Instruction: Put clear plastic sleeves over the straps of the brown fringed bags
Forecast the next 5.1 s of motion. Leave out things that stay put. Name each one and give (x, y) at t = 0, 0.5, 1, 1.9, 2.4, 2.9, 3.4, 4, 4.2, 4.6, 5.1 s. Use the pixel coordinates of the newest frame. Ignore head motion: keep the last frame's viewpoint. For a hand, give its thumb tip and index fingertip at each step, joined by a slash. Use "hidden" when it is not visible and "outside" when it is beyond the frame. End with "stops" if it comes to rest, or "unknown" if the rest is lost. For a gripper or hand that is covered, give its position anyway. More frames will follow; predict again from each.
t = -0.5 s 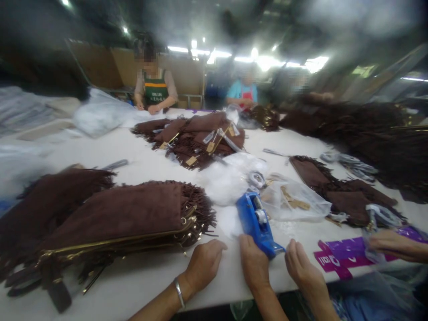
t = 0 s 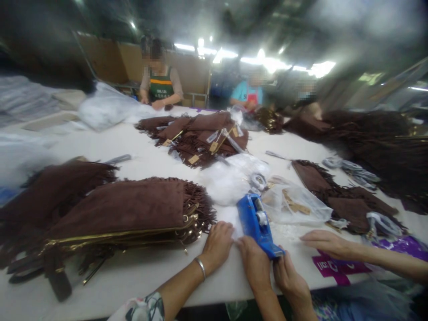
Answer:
small clear plastic sleeve: hidden (239, 257) (199, 286) outside outside (0, 304) outside outside outside outside (0, 317)
left hand: (232, 240)/(238, 232) (232, 252)/(237, 242) (196, 283)/(195, 291) outside outside outside outside outside outside/(2, 306) outside outside/(26, 290)
right hand: (256, 250)/(248, 249) (248, 262)/(248, 271) (203, 277)/(207, 287) outside outside (19, 278)/(57, 253) outside/(21, 288) outside/(14, 300) outside/(19, 299) outside/(26, 294) (14, 287)/(38, 282)

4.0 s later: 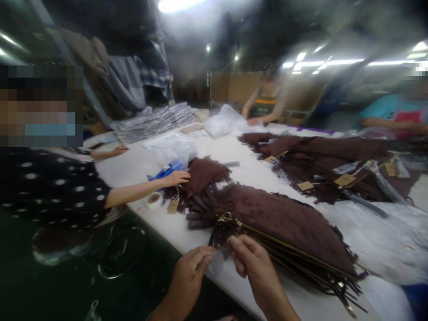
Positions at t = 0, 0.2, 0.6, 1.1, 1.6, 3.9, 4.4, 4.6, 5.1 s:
small clear plastic sleeve: (219, 259) (221, 259) (222, 258) (227, 259) (233, 248) hidden (246, 232) (242, 246) (236, 242)
left hand: (212, 257)/(220, 251) (214, 258)/(221, 249) (213, 258)/(222, 249) (225, 244)/(229, 247) (227, 236)/(232, 233) unknown
right hand: (234, 237)/(235, 253) (234, 236)/(237, 254) (232, 236)/(237, 252) (240, 245)/(234, 246) (244, 238)/(240, 247) unknown

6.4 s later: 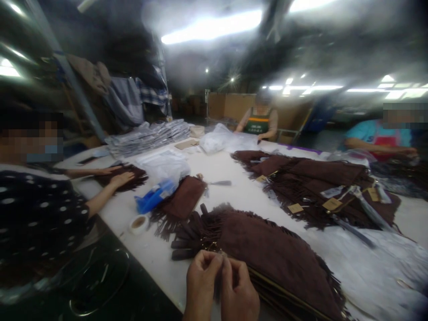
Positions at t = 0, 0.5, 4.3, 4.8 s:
small clear plastic sleeve: (219, 276) (220, 279) (212, 291) (211, 288)
left hand: (220, 255)/(218, 260) (219, 257)/(224, 266) (224, 260)/(221, 266) (225, 262)/(219, 264)
right hand: (229, 260)/(225, 265) (227, 272)/(221, 260) unknown

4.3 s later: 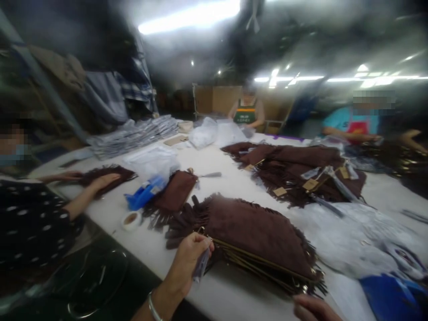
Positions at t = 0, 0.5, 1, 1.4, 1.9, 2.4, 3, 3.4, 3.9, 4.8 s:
small clear plastic sleeve: (201, 265) (203, 263) (201, 268) (202, 270) (205, 266) (207, 260) (204, 266) (205, 267) (207, 264) (212, 258)
left hand: (212, 238)/(210, 244) (212, 239)/(207, 242) (209, 246)/(206, 244) (207, 242)/(206, 247) (206, 245)/(206, 247) (208, 246)/(207, 248) (207, 248)/(206, 246) (210, 248)/(209, 248) (212, 248)/(211, 255) (197, 241)/(203, 249)

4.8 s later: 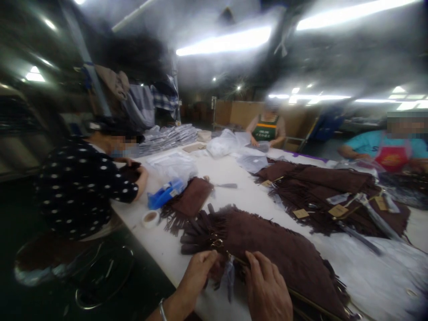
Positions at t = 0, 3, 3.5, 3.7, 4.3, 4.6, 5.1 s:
right hand: (249, 270)/(247, 254) (369, 296)/(365, 297) (375, 308)/(379, 315) (415, 317)/outside outside outside outside

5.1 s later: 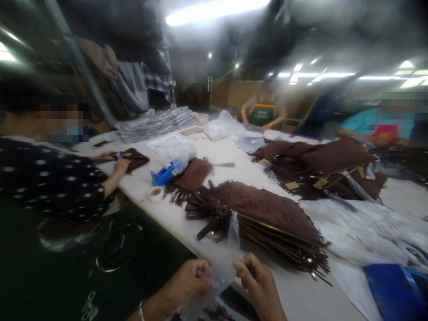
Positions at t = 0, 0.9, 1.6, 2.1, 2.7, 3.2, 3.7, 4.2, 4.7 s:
long clear plastic sleeve: (217, 278) (191, 264) (177, 251) (178, 255) (176, 257) (178, 260) (179, 256) stops
left hand: (216, 283)/(211, 283) (192, 262)/(194, 262) (178, 245)/(180, 252) (177, 248)/(178, 254) (178, 249)/(179, 257) (182, 249)/(183, 258) (181, 248)/(182, 258) (180, 252)/(177, 262) (180, 255)/(177, 263)
right hand: (236, 264)/(241, 277) (202, 249)/(209, 260) (205, 223)/(205, 227) (204, 223)/(205, 228) (204, 224)/(205, 228) (196, 230)/(201, 227) (195, 233)/(198, 233) (196, 230)/(199, 231) (196, 229)/(199, 230)

